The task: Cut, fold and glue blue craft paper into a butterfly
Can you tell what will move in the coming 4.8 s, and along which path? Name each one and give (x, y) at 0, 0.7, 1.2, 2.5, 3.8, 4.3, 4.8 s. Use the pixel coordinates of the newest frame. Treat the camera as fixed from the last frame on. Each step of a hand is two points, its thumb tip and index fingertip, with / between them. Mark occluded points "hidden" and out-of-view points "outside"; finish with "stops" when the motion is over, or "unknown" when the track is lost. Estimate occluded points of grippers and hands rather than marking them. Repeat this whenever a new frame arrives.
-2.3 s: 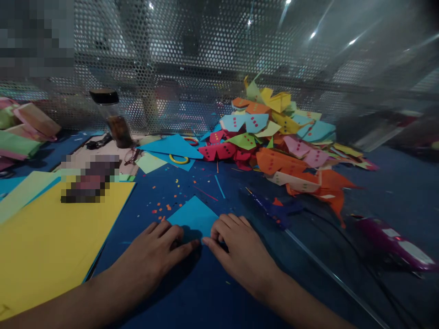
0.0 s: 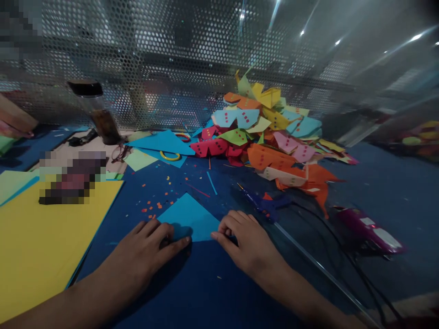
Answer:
left hand: (158, 245)/(189, 240) (155, 244)/(188, 242) (155, 245)/(189, 243) (157, 244)/(188, 242) (171, 237)/(175, 242) (174, 235)/(175, 240) (168, 237)/(170, 242)
right hand: (214, 231)/(222, 237) (220, 231)/(227, 238) (223, 231)/(229, 237) (236, 229)/(235, 234) (195, 236)/(193, 240) stops

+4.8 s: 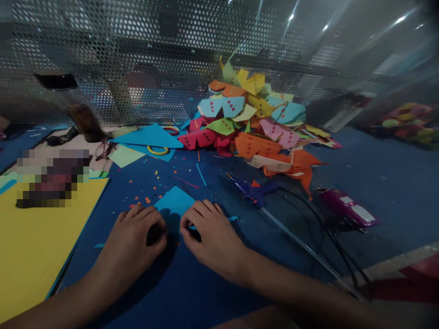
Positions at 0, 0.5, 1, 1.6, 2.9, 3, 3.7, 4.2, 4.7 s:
left hand: (159, 230)/(161, 234) (152, 231)/(152, 238) (149, 233)/(149, 239) (146, 235)/(145, 239) (135, 237)/(133, 241) (133, 237)/(132, 242) (122, 239)/(121, 242) (111, 240)/(111, 244) (104, 241)/(102, 245)

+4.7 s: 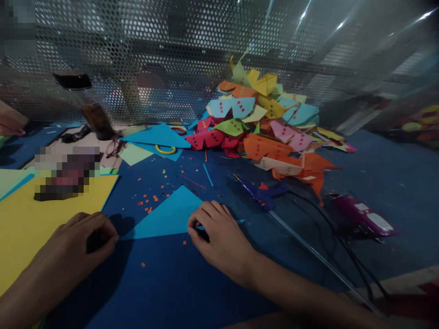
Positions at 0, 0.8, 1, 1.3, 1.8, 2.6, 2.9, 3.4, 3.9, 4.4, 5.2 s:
left hand: (114, 237)/(111, 240) (109, 236)/(103, 239) (114, 232)/(118, 226) (167, 239)/(182, 238) (177, 243)/(187, 238) (177, 242)/(187, 238) (177, 243)/(187, 238) (176, 242)/(187, 237) (176, 241)/(186, 237) (178, 243)/(187, 235) (179, 245)/(188, 236)
right hand: (192, 226)/(192, 231) (192, 226)/(191, 231) (191, 226)/(191, 231) (193, 226)/(191, 229) (195, 225)/(192, 230) (195, 225)/(191, 229) (195, 226)/(191, 229) (195, 226)/(192, 230) (197, 224)/(195, 229) (205, 225)/(203, 229) (229, 223)/(227, 227)

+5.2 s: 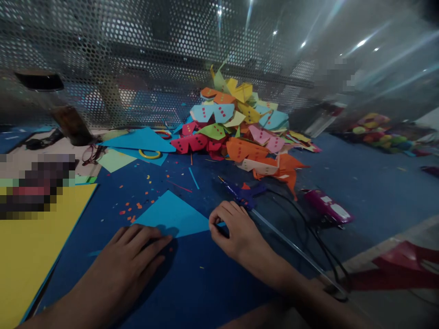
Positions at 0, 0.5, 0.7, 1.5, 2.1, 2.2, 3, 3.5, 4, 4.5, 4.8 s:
left hand: (165, 252)/(174, 241) (166, 254)/(174, 241) (165, 252)/(174, 241) (154, 244)/(166, 241) (154, 240)/(160, 241) (154, 240)/(160, 241) (155, 240)/(157, 244) (155, 238)/(149, 245) (153, 235)/(146, 244) (151, 235)/(142, 244) (150, 235)/(143, 242)
right hand: (215, 223)/(213, 227) (227, 220)/(225, 226) (230, 220)/(227, 226) (185, 233)/(187, 232) (182, 234)/(183, 230) (182, 234)/(183, 232) (180, 236)/(183, 235) (180, 234)/(186, 235) (181, 233)/(190, 233) (181, 232)/(190, 234) (183, 230)/(190, 232)

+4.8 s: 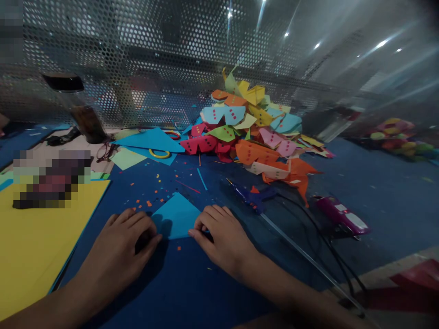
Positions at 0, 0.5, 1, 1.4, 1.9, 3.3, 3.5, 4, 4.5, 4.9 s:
left hand: (159, 233)/(152, 239) (157, 234)/(169, 236) (151, 243)/(175, 242) (153, 248)/(180, 241) (153, 248)/(179, 243) (150, 247)/(183, 237) (149, 249)/(183, 237) (148, 248)/(182, 239) (152, 248)/(182, 238) (165, 241)/(177, 242)
right hand: (190, 231)/(197, 233) (191, 230)/(198, 232) (194, 229)/(197, 232) (189, 232)/(189, 234) (191, 231)/(191, 234) (210, 228)/(207, 232) (215, 227)/(214, 232) (229, 225)/(227, 232) (233, 223)/(231, 230) (195, 232)/(196, 235)

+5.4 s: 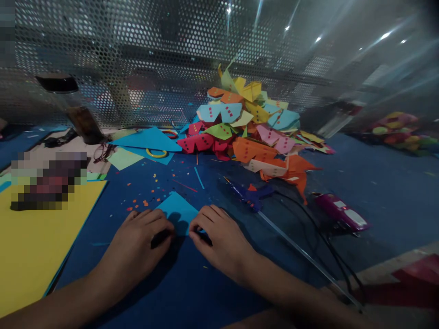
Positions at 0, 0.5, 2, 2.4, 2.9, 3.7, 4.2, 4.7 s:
left hand: (166, 230)/(172, 236) (163, 232)/(166, 240) (144, 237)/(143, 244) (142, 238)/(141, 244) (137, 240)/(135, 243) (128, 239)/(126, 243) (117, 242)/(114, 244) (114, 242)/(110, 244)

